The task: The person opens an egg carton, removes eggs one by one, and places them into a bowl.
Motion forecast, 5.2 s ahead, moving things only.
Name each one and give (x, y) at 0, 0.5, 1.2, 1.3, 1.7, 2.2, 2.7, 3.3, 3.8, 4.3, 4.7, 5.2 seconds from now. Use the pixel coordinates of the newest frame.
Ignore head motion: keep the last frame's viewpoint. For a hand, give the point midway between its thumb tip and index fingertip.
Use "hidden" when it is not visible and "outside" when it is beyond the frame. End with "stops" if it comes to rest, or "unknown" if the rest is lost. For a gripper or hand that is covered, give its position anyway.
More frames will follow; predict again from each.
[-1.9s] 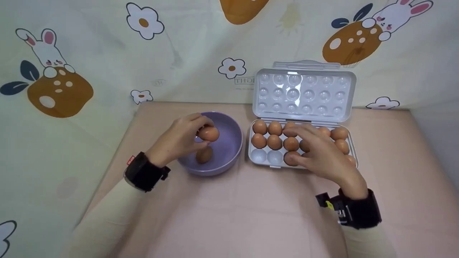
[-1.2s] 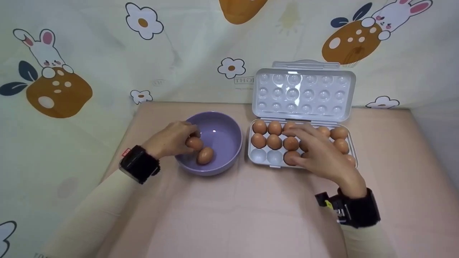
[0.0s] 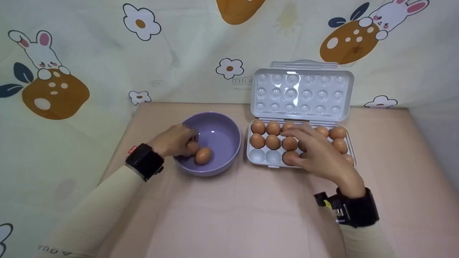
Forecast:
brown egg: (290, 158) (290, 158) (290, 158) (290, 158) (290, 158) (290, 158) (290, 158) (290, 158) (289, 158) (290, 158) (290, 157) (289, 143)
left hand: (190, 148) (199, 142) (235, 138) (240, 139) (255, 143) (259, 145) (256, 147) (256, 148) (256, 148) (256, 148) (256, 148) (256, 142)
right hand: (281, 149) (282, 149) (281, 149) (281, 149) (281, 149) (280, 149) (279, 155) (280, 152) (282, 155) (284, 159) (287, 161) (282, 143)

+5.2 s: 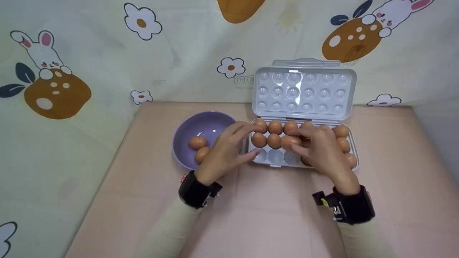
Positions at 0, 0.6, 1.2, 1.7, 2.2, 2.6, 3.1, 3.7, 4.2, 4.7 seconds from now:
brown egg: (291, 143) (275, 140) (269, 145) (250, 135) (223, 132) (206, 133) (199, 139) (198, 142) (195, 148) (194, 150)
left hand: (258, 142) (263, 143) (266, 147) (247, 138) (219, 135) (203, 136) (197, 142) (197, 144) (197, 148) (196, 150)
right hand: (284, 143) (275, 138) (270, 143) (278, 141) (281, 141) (282, 143) (282, 145) stops

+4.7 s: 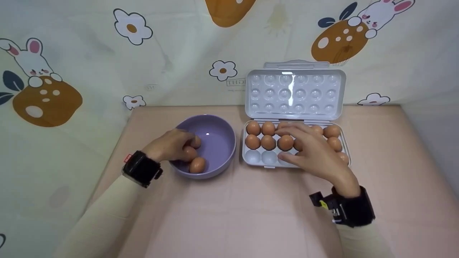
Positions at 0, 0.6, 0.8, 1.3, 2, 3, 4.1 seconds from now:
left hand: (190, 154) (193, 152) (199, 143) (224, 135) (246, 139) (253, 147) (263, 144)
right hand: (274, 147) (277, 147) (278, 148) (280, 154) (283, 159) unknown

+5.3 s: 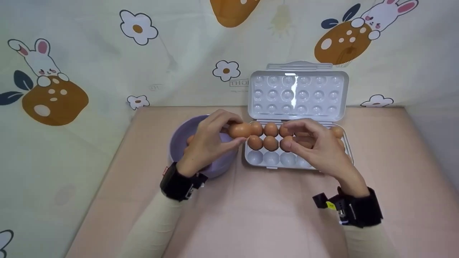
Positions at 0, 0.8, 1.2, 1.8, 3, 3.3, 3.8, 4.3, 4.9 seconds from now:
brown egg: (240, 130) (217, 130) (212, 137) (206, 147) (209, 149) stops
left hand: (240, 133) (219, 134) (213, 141) (207, 148) (211, 150) (219, 146) (234, 139) (250, 144) (260, 147)
right hand: (282, 138) (284, 137) (285, 137) (285, 138) (288, 140) (294, 140) (306, 141) (313, 144) (317, 151)

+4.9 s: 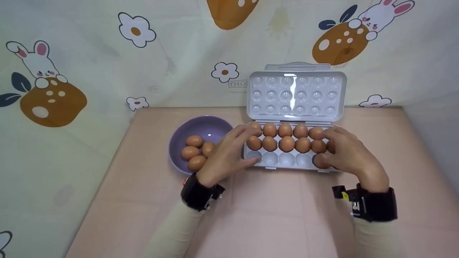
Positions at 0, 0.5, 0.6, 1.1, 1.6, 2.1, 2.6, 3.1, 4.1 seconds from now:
brown egg: (321, 161) (321, 161) (321, 161) (321, 160) (316, 146) (302, 134) (281, 139) (270, 146) (243, 132)
left hand: (259, 148) (261, 148) (261, 148) (260, 148) (260, 146) (261, 142) (264, 143) (268, 148) (242, 135)
right hand: (316, 152) (314, 158) (315, 159) (319, 160) (310, 147) (299, 135) (279, 139) (271, 146) (282, 140)

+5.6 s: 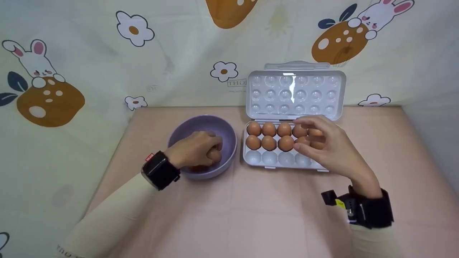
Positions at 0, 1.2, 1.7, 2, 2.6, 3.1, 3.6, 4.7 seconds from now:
left hand: (212, 156) (213, 161) (218, 153) (226, 144) (246, 139) (257, 143) (261, 147) (262, 149)
right hand: (292, 137) (294, 137) (301, 136) (306, 137) (328, 147) (331, 153) (332, 155) (338, 159)

